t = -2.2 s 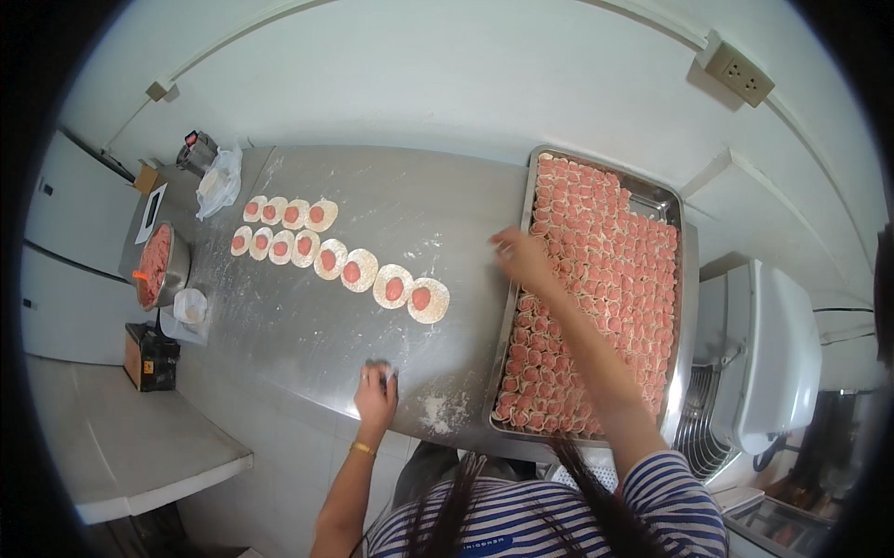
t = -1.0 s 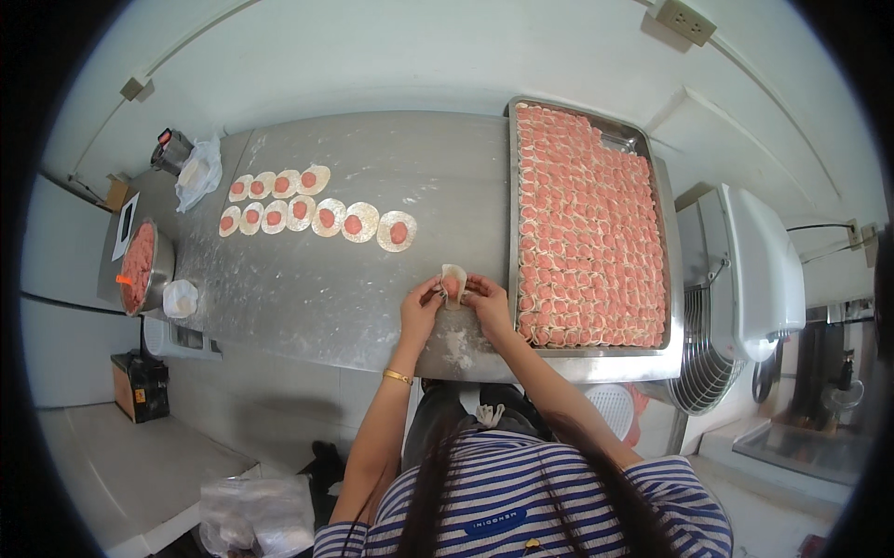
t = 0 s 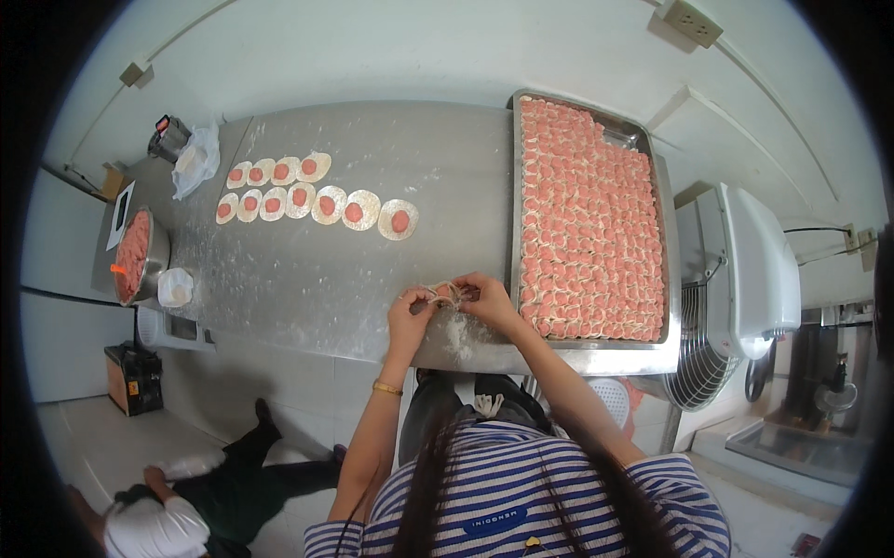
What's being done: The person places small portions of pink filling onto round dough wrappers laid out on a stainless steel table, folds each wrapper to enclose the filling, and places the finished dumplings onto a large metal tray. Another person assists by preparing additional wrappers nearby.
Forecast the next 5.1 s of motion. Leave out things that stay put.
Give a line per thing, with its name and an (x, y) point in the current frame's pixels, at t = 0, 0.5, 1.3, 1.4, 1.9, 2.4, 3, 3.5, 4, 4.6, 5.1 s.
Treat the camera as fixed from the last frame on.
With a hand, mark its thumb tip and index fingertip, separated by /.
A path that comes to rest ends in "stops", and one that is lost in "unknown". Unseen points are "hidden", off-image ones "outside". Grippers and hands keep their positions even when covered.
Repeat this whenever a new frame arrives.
round dough wrapper with pink filling: (444, 294) (459, 302) (457, 298) (458, 299) (455, 298) (458, 299) (627, 135) (594, 129) stops
left hand: (434, 304)/(430, 298) (458, 310)/(450, 299) (457, 306)/(451, 294) (457, 306)/(451, 294) (455, 307)/(450, 296) (429, 306)/(425, 295) (397, 322)/(392, 313) (394, 326)/(389, 319) stops
right hand: (460, 299)/(455, 285) (467, 298)/(463, 287) (471, 299)/(463, 291) (472, 301)/(460, 290) (473, 298)/(461, 285) (466, 303)/(456, 290) (621, 135)/(627, 132) (598, 131)/(599, 125) (594, 134)/(595, 128) stops

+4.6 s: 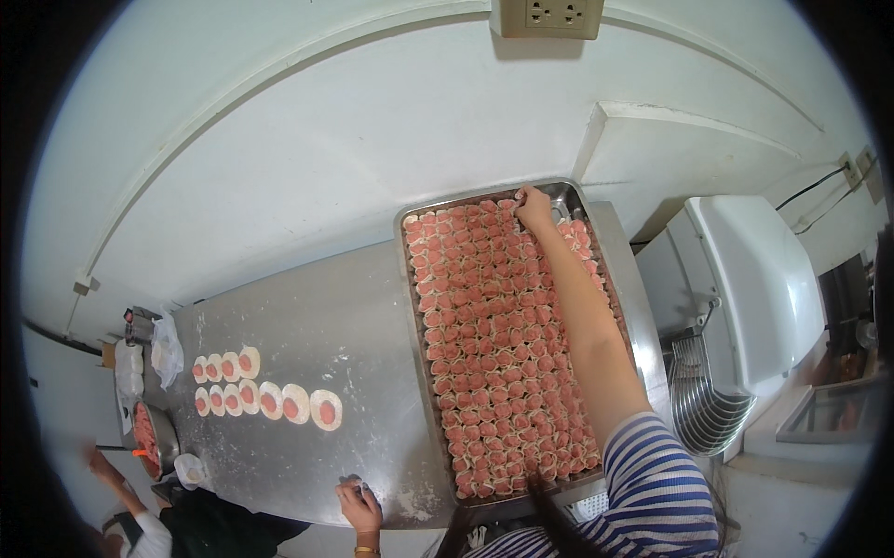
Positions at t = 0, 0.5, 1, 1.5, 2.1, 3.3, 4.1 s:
round dough wrapper with pink filling: (200, 370) (200, 370) (200, 370) (200, 370) (214, 361) (387, 468) (404, 477)
left hand: (364, 490)/(357, 485) (367, 492)/(360, 484) (379, 484)/(369, 478) (262, 432)/(255, 426) (210, 371)/(209, 375) (370, 474)/(374, 464) (392, 482)/(390, 477)
right hand: (513, 204)/(512, 199) (516, 204)/(512, 199) (535, 190)/(536, 179) (418, 263)/(406, 255) (317, 366)/(306, 362) (405, 462)/(403, 457) (415, 476)/(411, 463)

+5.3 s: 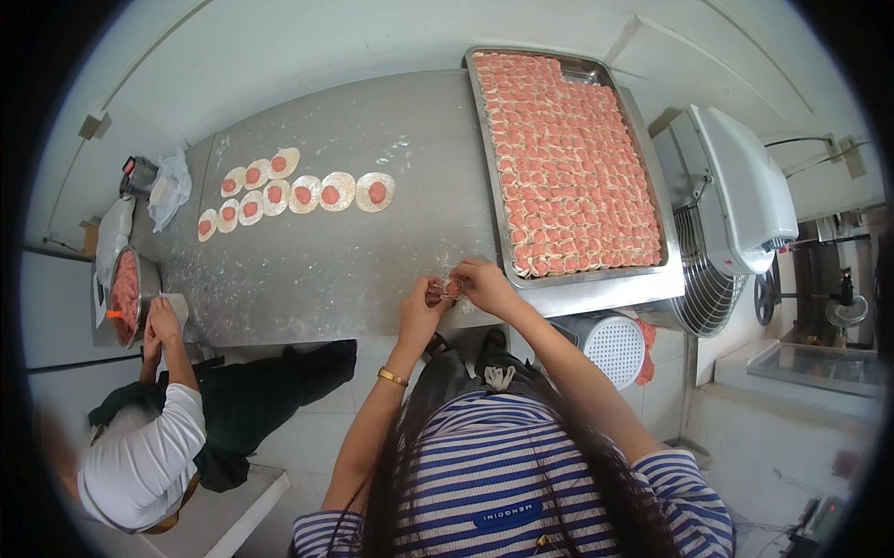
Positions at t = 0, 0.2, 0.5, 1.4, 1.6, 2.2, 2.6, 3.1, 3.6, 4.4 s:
round dough wrapper with pink filling: (451, 289) (453, 290) (454, 289) (454, 290) (454, 289) (485, 248) (590, 78) (561, 78) (560, 76) (550, 71)
left hand: (449, 298)/(441, 288) (453, 298)/(445, 288) (452, 299)/(445, 287) (456, 299)/(450, 286) (453, 298)/(449, 285) (401, 291)/(397, 283) (394, 297)/(389, 290) (391, 302)/(384, 297) stops
right hand: (464, 285)/(455, 275) (471, 289)/(459, 278) (473, 290)/(461, 277) (469, 294)/(458, 281) (469, 294)/(457, 281) (493, 256)/(480, 241) (587, 84)/(584, 75) (563, 84)/(558, 79) (561, 88)/(553, 84) (548, 73)/(542, 72)

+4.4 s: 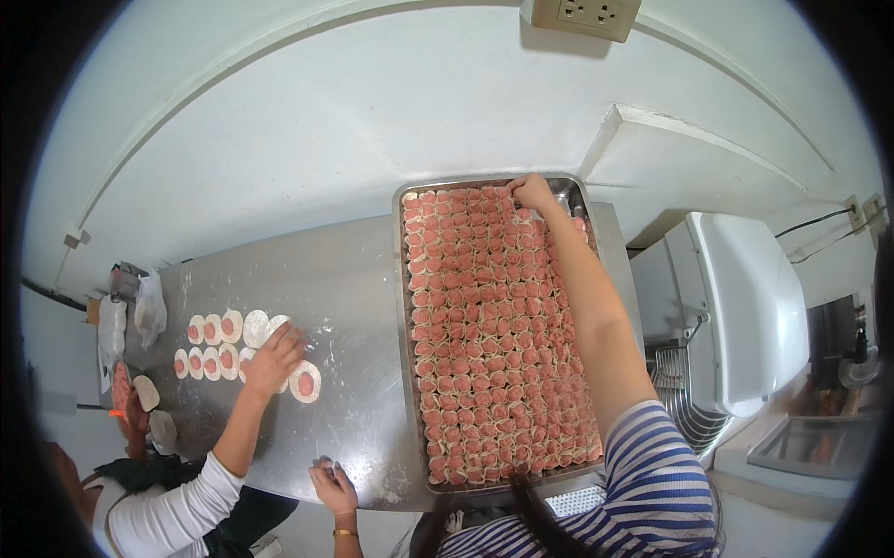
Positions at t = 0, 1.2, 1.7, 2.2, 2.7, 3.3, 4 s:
left hand: (336, 470)/(329, 466) (337, 469)/(332, 468) (338, 469)/(333, 468) (329, 454)/(323, 449) (208, 358)/(202, 356) (203, 318)/(200, 314) (181, 306)/(179, 300)
right hand: (512, 192)/(505, 190) (514, 191)/(517, 191) (510, 193)/(521, 195) (541, 192)/(541, 173) (520, 355)/(509, 341) (520, 423)/(509, 405) (502, 432)/(492, 416)

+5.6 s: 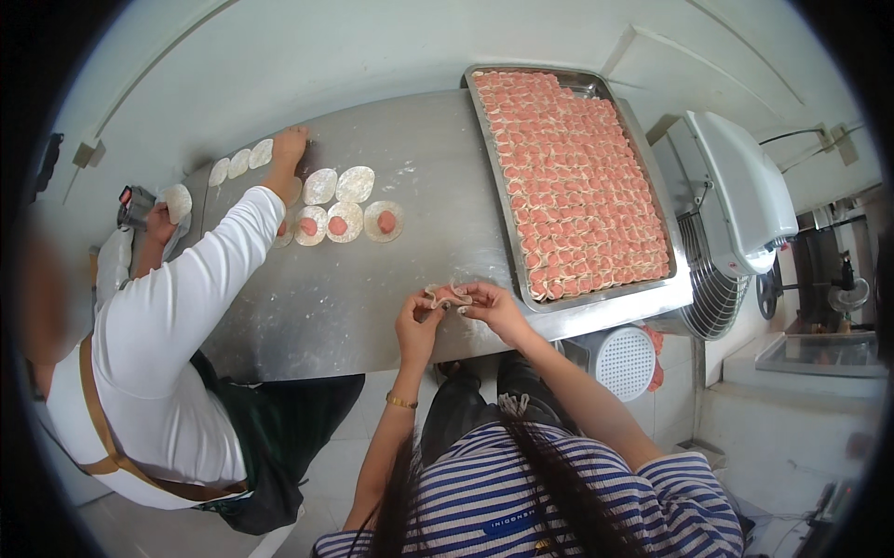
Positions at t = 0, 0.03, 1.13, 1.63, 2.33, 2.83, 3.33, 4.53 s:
round dough wrapper with pink filling: (447, 296) (448, 296) (465, 306) (464, 306) (460, 302) (447, 306) (556, 124) (553, 92)
left hand: (441, 308)/(433, 305) (442, 309)/(434, 306) (467, 314)/(458, 302) (468, 314)/(457, 302) (463, 311)/(455, 300) (445, 316)/(437, 305) (414, 319)/(409, 317) (410, 329)/(403, 331)
right hand: (464, 301)/(458, 288) (465, 302)/(459, 290) (480, 305)/(470, 291) (484, 306)/(468, 290) (478, 307)/(465, 293) (469, 307)/(460, 298) (571, 125)/(569, 113) (567, 93)/(553, 87)

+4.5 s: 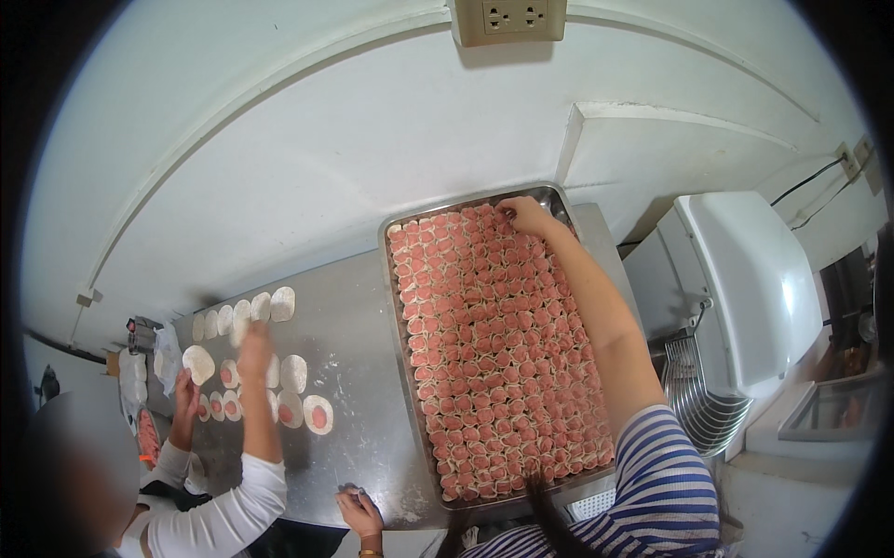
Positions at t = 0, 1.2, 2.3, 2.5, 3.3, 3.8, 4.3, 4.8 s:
round dough wrapper with pink filling: (319, 414) (319, 414) (326, 434) (345, 463) (382, 480) (369, 485) (382, 484) (389, 493)
left hand: (361, 494)/(356, 494) (361, 495)/(357, 495) (333, 433)/(332, 433) (345, 462)/(346, 461) (387, 478)/(384, 463) (379, 476)/(373, 470) (386, 476)/(382, 472) (403, 487)/(393, 476)
right hand: (517, 218)/(500, 213) (511, 215)/(504, 204) (420, 442)/(408, 432) (385, 452)/(382, 450) (409, 470)/(403, 460) (395, 477)/(390, 462) (406, 475)/(395, 459) (415, 472)/(407, 463)

